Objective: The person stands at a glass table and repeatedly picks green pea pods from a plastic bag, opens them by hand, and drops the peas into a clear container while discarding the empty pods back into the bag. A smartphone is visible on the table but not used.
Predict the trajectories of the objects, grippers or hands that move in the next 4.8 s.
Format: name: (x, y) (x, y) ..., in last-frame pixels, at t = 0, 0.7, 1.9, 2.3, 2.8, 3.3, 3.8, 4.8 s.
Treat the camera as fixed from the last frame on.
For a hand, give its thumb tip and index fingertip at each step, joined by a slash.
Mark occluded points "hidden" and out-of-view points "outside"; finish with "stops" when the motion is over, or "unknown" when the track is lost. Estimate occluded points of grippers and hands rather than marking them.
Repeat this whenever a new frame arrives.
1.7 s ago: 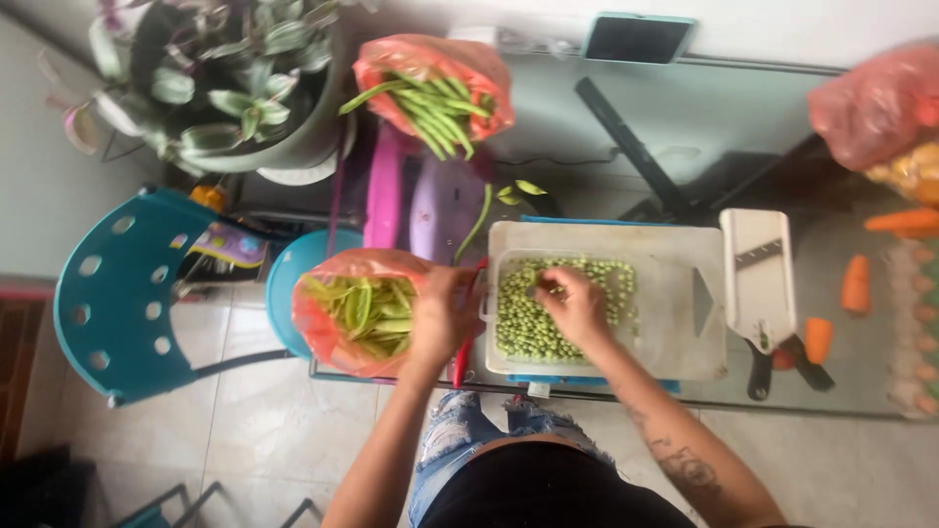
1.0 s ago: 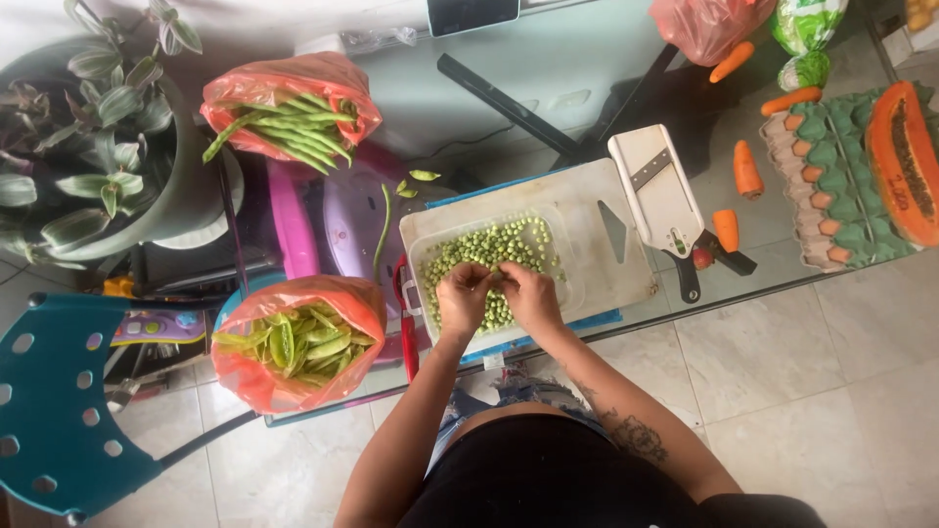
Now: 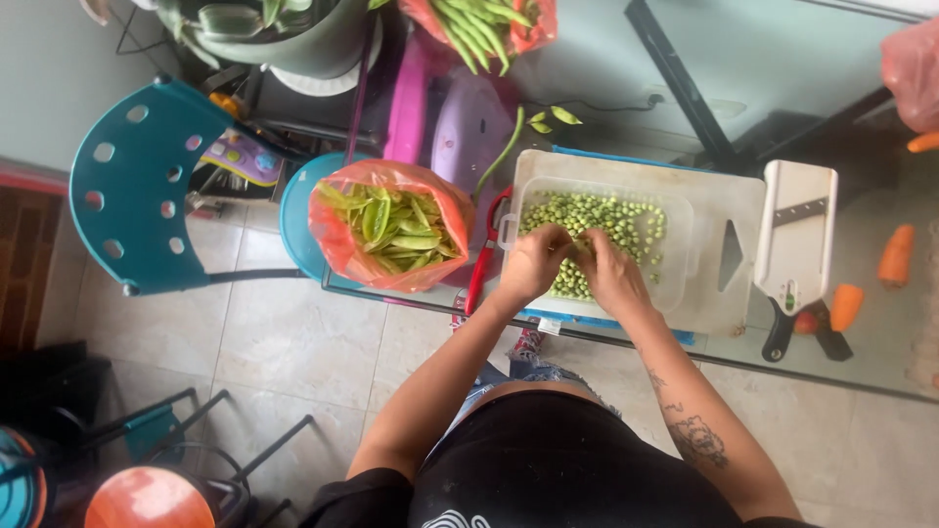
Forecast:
green pea pod: (575, 245) (358, 196) hidden hidden hidden hidden hidden hidden
green pea pod: (540, 123) (547, 118) (597, 244) (594, 255) (586, 259) (589, 256) (376, 228) hidden
small pale green pea pod: (565, 116) (565, 116) (565, 116) (565, 116) (565, 116) (565, 116) (565, 116) (587, 251)
left hand: (570, 249)/(570, 245) (384, 199)/(369, 184) (600, 237)/(594, 245) (592, 246)/(595, 248) (589, 246)/(591, 247) (585, 242)/(587, 242) (384, 216)/(383, 222) (587, 262)/(594, 251)
right hand: (577, 251)/(583, 236) (551, 133)/(557, 126) (602, 247)/(595, 248) (606, 248)/(591, 254) (594, 255)/(586, 250) (591, 260)/(580, 251) (600, 150)/(593, 149) (583, 256)/(594, 243)

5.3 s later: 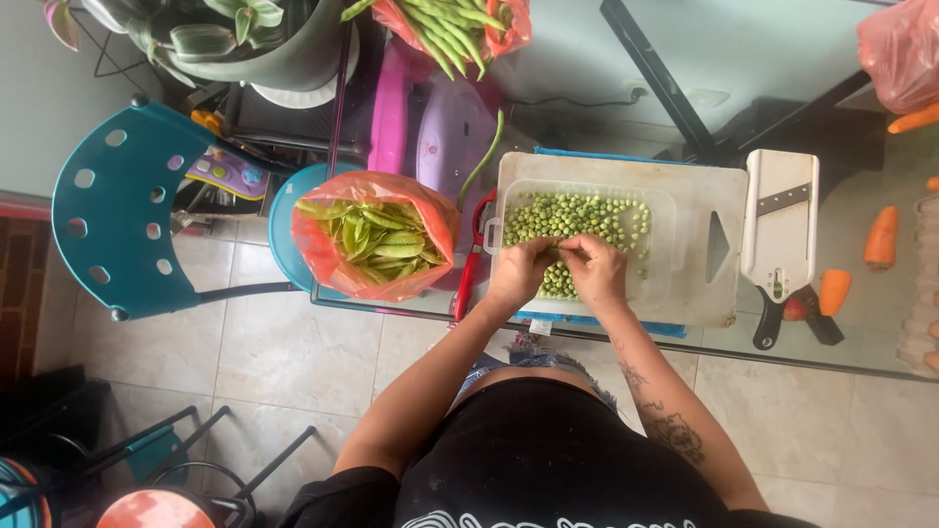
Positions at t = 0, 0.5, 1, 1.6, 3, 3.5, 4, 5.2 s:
orange plastic bag of empty pods: (374, 235) (374, 235) (374, 235) (384, 238) (420, 91) stops
clear plastic container of peas: (581, 243) (581, 243) (581, 243) (581, 243) (609, 239) (606, 238) (607, 232) (580, 221)
small pale green pea pod: (559, 243) (559, 251) (486, 236) hidden hidden hidden hidden hidden
left hand: (557, 257)/(558, 244) (558, 268)/(553, 248) (472, 253)/(467, 233) (330, 261)/(317, 270) (527, 197)/(539, 181) (618, 273)/(626, 259) (682, 212)/(695, 198) (583, 261)/(590, 249)
right hand: (556, 250)/(560, 246) (557, 255)/(563, 248) (534, 210)/(533, 201) (414, 172)/(414, 171) (708, 250)/(714, 232) (712, 244)/(717, 222) (712, 237)/(722, 213) (680, 231)/(685, 214)

